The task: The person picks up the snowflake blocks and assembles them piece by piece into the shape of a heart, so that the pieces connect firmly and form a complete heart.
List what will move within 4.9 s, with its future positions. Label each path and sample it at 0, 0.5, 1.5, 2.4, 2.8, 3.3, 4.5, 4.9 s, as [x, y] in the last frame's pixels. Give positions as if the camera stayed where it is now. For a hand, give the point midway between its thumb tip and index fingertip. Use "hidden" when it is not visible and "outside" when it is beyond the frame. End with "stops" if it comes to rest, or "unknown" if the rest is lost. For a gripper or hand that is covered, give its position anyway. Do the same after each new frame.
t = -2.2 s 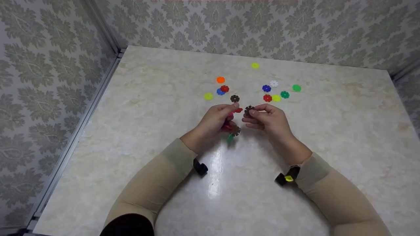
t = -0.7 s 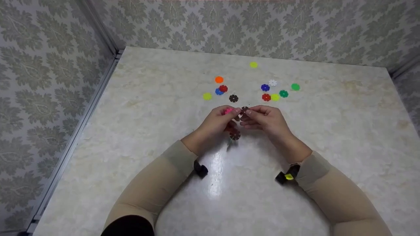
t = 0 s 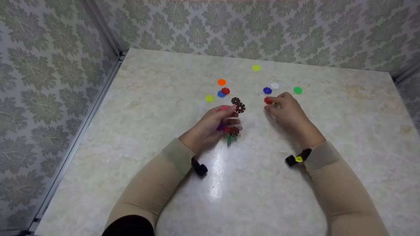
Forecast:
brown snowflake block: [240, 108] [239, 109] [241, 113] [242, 117] [240, 113] stops
red snowflake block: [268, 100] [268, 108] [251, 114] [251, 118] [249, 112] stops
left hand: [232, 109] [233, 110] [236, 111] [239, 114] [237, 111] stops
right hand: [262, 102] [263, 111] [247, 113] [245, 117] [246, 112] [272, 91] [283, 97] [283, 94]

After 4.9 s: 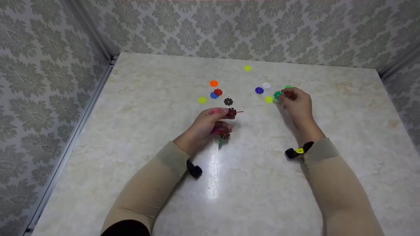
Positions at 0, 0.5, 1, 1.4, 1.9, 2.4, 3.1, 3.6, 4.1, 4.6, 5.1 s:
multicolored snowflake block chain: [217, 131] [217, 131] [217, 131] [217, 131] [218, 131] [209, 124] [200, 123] [200, 123] [200, 120] [214, 134] [220, 151]
brown snowflake block: [232, 113] [231, 112] [231, 112] [231, 113] [232, 113] [230, 115] [220, 128] [220, 128] [221, 124] [231, 118] [229, 127]
red snowflake block: [240, 111] [239, 111] [239, 110] [238, 111] [239, 112] [237, 117] [223, 135] [223, 136] [225, 129] [238, 117] [234, 124]
dark green snowflake block: [278, 96] [259, 101] [248, 109] [246, 110] [246, 110] [243, 118] [225, 143] [224, 143] [229, 135] [244, 118] [239, 120]
left hand: [227, 112] [227, 110] [226, 110] [226, 110] [228, 111] [211, 109] [213, 110] [213, 111] [209, 110] [217, 117] [230, 119]
right hand: [275, 93] [257, 99] [247, 107] [246, 109] [245, 110] [241, 117] [225, 142] [224, 141] [228, 133] [241, 114] [237, 115]

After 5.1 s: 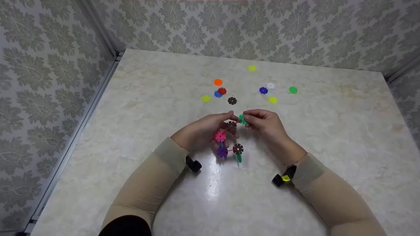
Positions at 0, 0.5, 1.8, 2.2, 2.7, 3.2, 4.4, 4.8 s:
red snowflake block: [237, 123] [234, 121] [230, 118] [231, 120] [232, 122] hidden [228, 117] [229, 117]
dark green snowflake block: [243, 119] [240, 115] [234, 113] [236, 115] [238, 116] [238, 120] [233, 112] [233, 112]
yellow snowflake block: [273, 100] hidden [246, 106] [243, 109] [244, 112] [242, 116] [237, 106] [238, 106]
left hand: [233, 117] [232, 119] [227, 115] [230, 117] [231, 119] [230, 123] [225, 115] [226, 116]
right hand: [240, 114] [250, 100] [245, 104] [242, 107] [240, 111] [239, 116] [261, 90] [290, 85]

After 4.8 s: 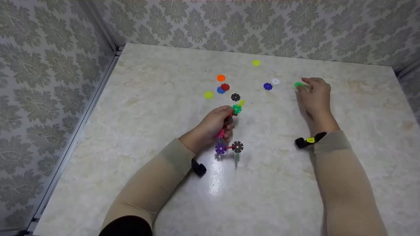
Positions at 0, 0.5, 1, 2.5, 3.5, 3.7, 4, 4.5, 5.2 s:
multicolored snowflake block chain: [220, 148] [222, 148] [221, 149] [220, 151] [222, 150] [226, 152] [231, 153] [232, 155] [231, 151]
light green snowflake block: [299, 85] [296, 89] [292, 92] [251, 105] [248, 103] [246, 101] [246, 99] [247, 101] [243, 97]
right hand: [295, 81] [292, 89] [287, 87] [248, 99] [246, 98] [241, 99] [238, 99] [237, 101] [244, 90]

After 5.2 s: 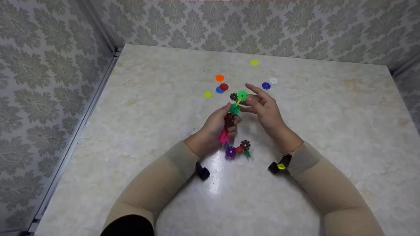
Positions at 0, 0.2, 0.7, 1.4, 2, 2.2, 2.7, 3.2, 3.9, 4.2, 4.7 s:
multicolored snowflake block chain: [230, 150] [229, 147] [228, 144] [228, 143] [227, 141] [226, 136] [226, 125] [228, 123] [232, 128] [232, 129] [233, 131]
brown snowflake block: [229, 121] [225, 117] [221, 115] [220, 115] [217, 112] hidden hidden hidden hidden hidden hidden
red snowflake block: [232, 115] [228, 112] [224, 110] [222, 109] [219, 107] hidden hidden hidden hidden hidden hidden
dark green snowflake block: [235, 109] [231, 106] [226, 103] [225, 103] [222, 101] [217, 98] [200, 91] [200, 92] [210, 94] [212, 97] [215, 98]
yellow snowflake block: [238, 102] [234, 100] [230, 97] [229, 96] [225, 94] [219, 90] [199, 84] [198, 85] [210, 87] [213, 88] [216, 90]
light green snowflake block: [241, 96] [238, 94] [234, 91] [232, 90] [228, 87] [221, 83] [199, 77] [197, 77] [209, 79] [212, 81] [216, 83]
dark blue snowflake block: [266, 85] [266, 85] [266, 85] [265, 86] [257, 102] [258, 109] [254, 114] [251, 117] stops
left hand: [230, 107] [229, 103] [224, 103] [222, 103] [219, 100] [214, 97] [206, 95] [210, 95] [225, 100] [227, 101] [230, 104]
right hand: [242, 89] [256, 81] [264, 84] [261, 86] [252, 103] [253, 108] [252, 113] [249, 117] stops

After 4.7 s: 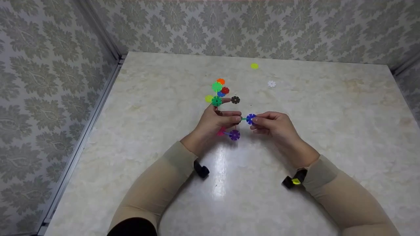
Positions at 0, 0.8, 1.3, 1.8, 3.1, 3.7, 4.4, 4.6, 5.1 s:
dark green snowflake block: [217, 102] [217, 102] [212, 101] [211, 100] [211, 101] [210, 100] stops
yellow snowflake block: [217, 94] [216, 95] [211, 94] [210, 94] [211, 94] [209, 94] stops
light green snowflake block: [217, 87] [216, 88] [211, 87] [209, 87] [210, 88] [209, 88] stops
white snowflake block: [272, 84] [272, 84] [272, 84] [271, 83] [254, 100] [250, 107] stops
left hand: [231, 107] [232, 107] [226, 105] [225, 105] [226, 106] [224, 104] stops
right hand: [249, 118] [250, 115] [261, 96] [269, 80] [252, 97] [248, 104] [243, 108] stops

